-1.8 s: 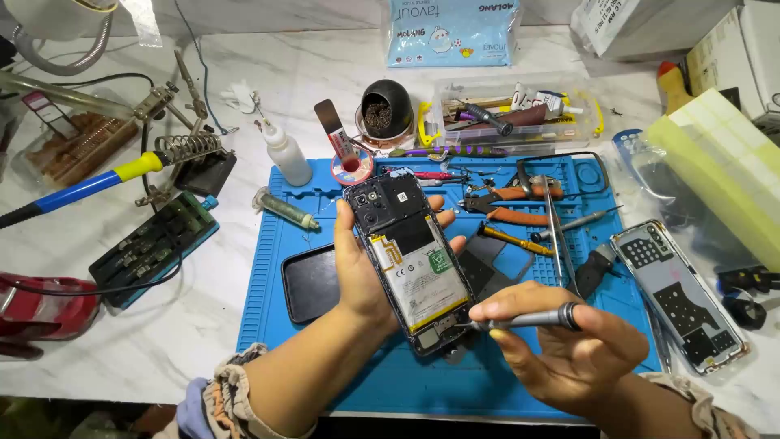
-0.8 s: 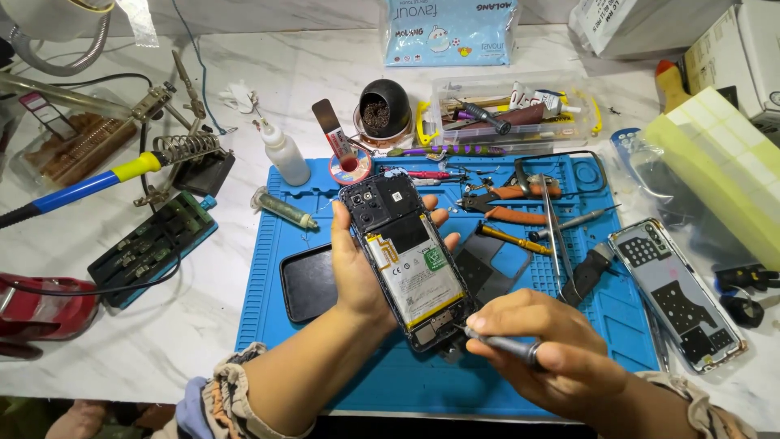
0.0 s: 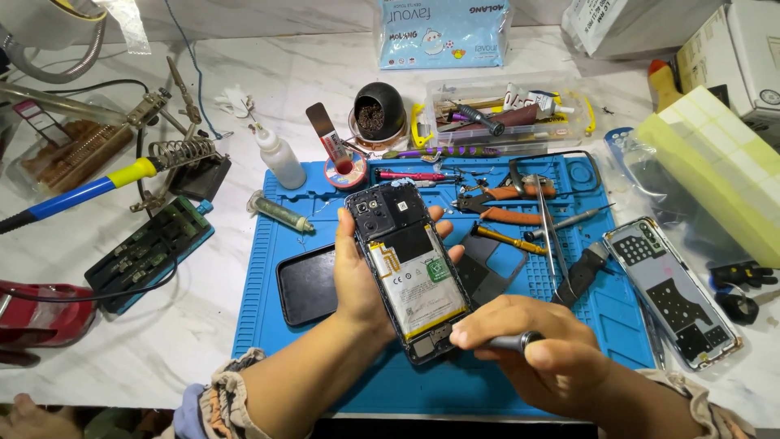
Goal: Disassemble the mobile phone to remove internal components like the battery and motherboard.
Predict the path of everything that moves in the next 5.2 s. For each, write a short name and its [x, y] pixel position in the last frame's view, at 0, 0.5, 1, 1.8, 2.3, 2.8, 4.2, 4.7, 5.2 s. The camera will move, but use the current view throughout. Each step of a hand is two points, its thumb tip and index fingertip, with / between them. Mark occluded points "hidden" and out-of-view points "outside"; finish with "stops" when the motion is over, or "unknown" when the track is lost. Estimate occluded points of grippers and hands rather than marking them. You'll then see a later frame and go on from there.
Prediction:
opened smartphone with exposed battery: [408, 271] [410, 273] [407, 273] [361, 230] [375, 247] [362, 230] [376, 249] stops
gray precision screwdriver: [502, 343] [500, 353] [506, 348] [482, 296] [484, 295] [463, 303] [477, 294] stops
left hand: [340, 210]/[424, 203] [341, 213]/[429, 209] [337, 213]/[422, 205] [277, 211]/[359, 165] [311, 296]/[342, 176] [283, 221]/[368, 170] [312, 279]/[349, 202] stops
right hand: [486, 347]/[529, 342] [474, 363]/[532, 360] [472, 367]/[551, 349] [479, 314]/[504, 310] [472, 283]/[477, 308] [463, 307]/[470, 300] [478, 287]/[478, 282] [468, 304]/[473, 263] [473, 295]/[469, 271]

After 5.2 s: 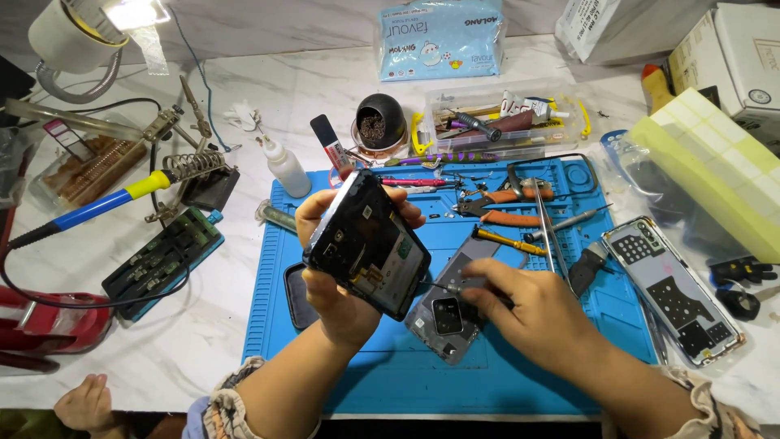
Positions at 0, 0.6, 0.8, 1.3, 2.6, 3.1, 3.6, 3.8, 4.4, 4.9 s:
opened smartphone with exposed battery: [369, 246] [367, 243] [367, 243] [369, 242] [382, 247] [378, 248] [385, 253] [383, 252] [379, 247] [370, 240]
gray precision screwdriver: [475, 294] [469, 301] [469, 306] [461, 307] stops
left hand: [312, 277]/[346, 206] [306, 259]/[342, 195] [305, 260]/[343, 196] [317, 265]/[344, 202] [342, 280]/[357, 206] [343, 292]/[353, 213] [356, 305]/[366, 219] [349, 304]/[361, 215] [340, 282]/[356, 208] [315, 260]/[340, 200]
right hand: [469, 295]/[465, 272] [463, 307]/[459, 293] [459, 311]/[456, 298] [456, 312]/[448, 298] [462, 306]/[459, 309] [460, 309]/[454, 305] [456, 313]/[460, 297] [465, 293]/[457, 287] [454, 314]/[448, 284] [460, 312]/[451, 298]

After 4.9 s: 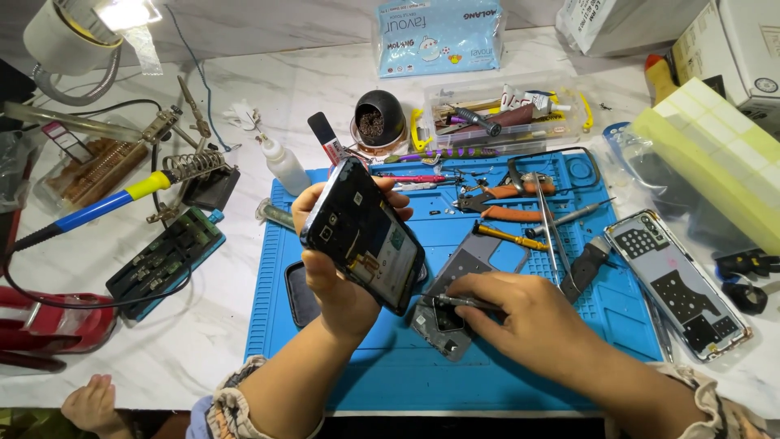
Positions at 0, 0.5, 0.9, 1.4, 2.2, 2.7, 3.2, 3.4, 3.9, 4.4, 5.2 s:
opened smartphone with exposed battery: [366, 237] [367, 237] [373, 243] [375, 276] [376, 246] [381, 240] [384, 239] [384, 239] [384, 239] [370, 233] [374, 236]
gray precision screwdriver: [463, 302] [464, 301] [462, 303] [455, 297] [456, 298] [472, 299] [463, 295] [467, 296] [466, 299] [466, 298] [480, 280]
left hand: [309, 257]/[336, 196] [309, 259]/[338, 196] [330, 279]/[346, 206] [338, 353]/[345, 248] [330, 288]/[344, 215] [326, 277]/[348, 211] [329, 275]/[348, 208] [329, 275]/[349, 209] [330, 272]/[351, 208] [309, 263]/[333, 200] [321, 251]/[346, 194]
right hand: [460, 309]/[451, 294] [459, 308]/[450, 293] [456, 308]/[445, 292] [450, 306]/[456, 302] [456, 304]/[467, 303] [455, 313]/[460, 267] [465, 293]/[454, 268] [451, 310]/[462, 253] [454, 322]/[461, 252] [464, 309]/[454, 291] [499, 292]/[476, 274]

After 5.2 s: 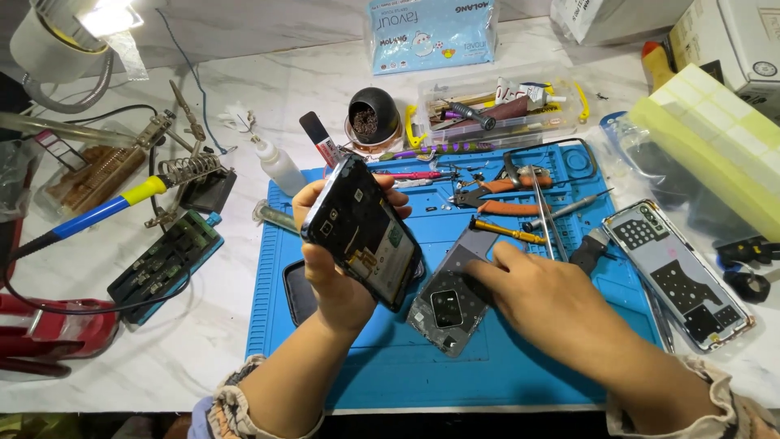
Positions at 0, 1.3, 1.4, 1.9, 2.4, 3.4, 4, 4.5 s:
opened smartphone with exposed battery: [364, 234] [372, 239] [371, 239] [372, 238] [390, 248] [411, 266] [413, 269] [399, 260]
gray precision screwdriver: [478, 276] [455, 297] [455, 297] [455, 297] [448, 324] [430, 356] [431, 359] [444, 343]
left hand: [310, 251]/[336, 192] [316, 246]/[343, 189] [315, 245]/[343, 190] [317, 248]/[344, 188] [320, 218]/[401, 193] [360, 219]/[438, 211] [367, 222]/[439, 212] [339, 237]/[417, 205]
right hand: [497, 286]/[473, 269] [461, 304]/[434, 286] [461, 303]/[434, 285] [461, 303]/[434, 282] [448, 322]/[433, 306] [424, 336]/[422, 321] [431, 327]/[426, 323] [438, 331]/[434, 313]

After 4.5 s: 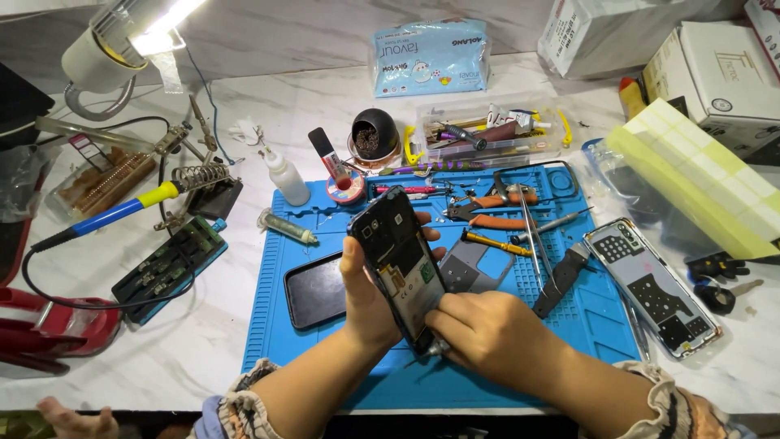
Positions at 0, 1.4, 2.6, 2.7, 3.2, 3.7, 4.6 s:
opened smartphone with exposed battery: [400, 266] [397, 263] [378, 221] [377, 221] [378, 223] [393, 230] [386, 227]
gray precision screwdriver: [439, 348] [455, 319] [469, 289] stops
left hand: [346, 242]/[417, 217] [334, 240]/[404, 209] [339, 239]/[395, 180] [339, 239]/[394, 179] [341, 240]/[397, 178] [372, 259]/[406, 192] [360, 253]/[398, 187]
right hand: [433, 336]/[430, 319] [440, 322]/[454, 311] [467, 297]/[449, 278] [467, 298]/[449, 279] [464, 300]/[445, 281] [464, 296]/[445, 280] [470, 293]/[449, 280]

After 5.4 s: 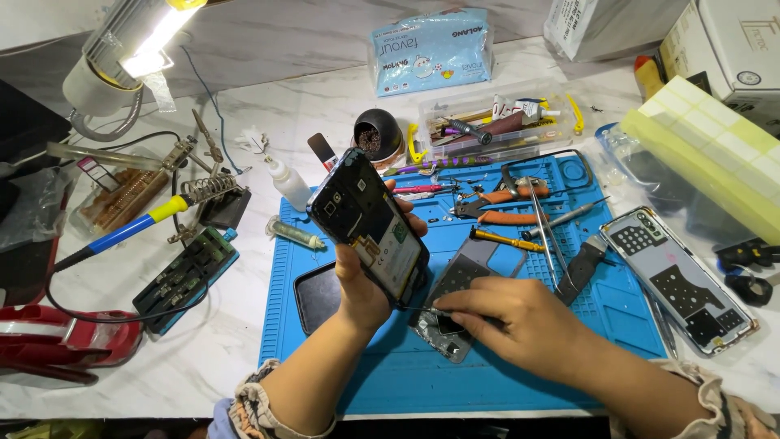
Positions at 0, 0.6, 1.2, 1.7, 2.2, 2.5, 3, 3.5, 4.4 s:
opened smartphone with exposed battery: [370, 227] [372, 241] [373, 232] [384, 236] [379, 235] [379, 236] [374, 233] [371, 233] [367, 230]
left hand: [339, 250]/[387, 186] [361, 289]/[381, 208] [353, 256]/[379, 200] [371, 276]/[396, 206] [367, 274]/[384, 199] [367, 275]/[384, 199] [358, 271]/[382, 192] [342, 268]/[384, 190] [345, 251]/[375, 193]
right hand: [455, 315]/[435, 303] [447, 311]/[452, 326] [455, 309]/[457, 314] [450, 328]/[457, 266] [451, 333]/[446, 260] [448, 334]/[446, 261] [454, 309]/[439, 295] [450, 315]/[437, 303] [446, 313]/[445, 308]

